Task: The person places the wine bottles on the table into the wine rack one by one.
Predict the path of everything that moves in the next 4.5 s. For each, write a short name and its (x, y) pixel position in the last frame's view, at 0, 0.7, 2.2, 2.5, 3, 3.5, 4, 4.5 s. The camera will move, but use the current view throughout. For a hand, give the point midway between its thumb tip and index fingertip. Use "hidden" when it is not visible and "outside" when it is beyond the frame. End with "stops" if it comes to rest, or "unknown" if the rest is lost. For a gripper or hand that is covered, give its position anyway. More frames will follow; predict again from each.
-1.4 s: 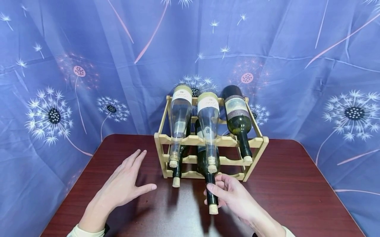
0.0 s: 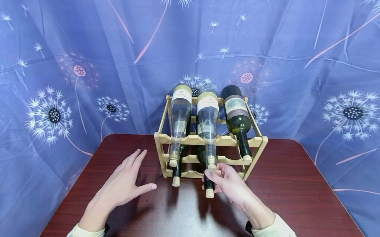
right hand: (208, 172) (208, 168) (207, 165) stops

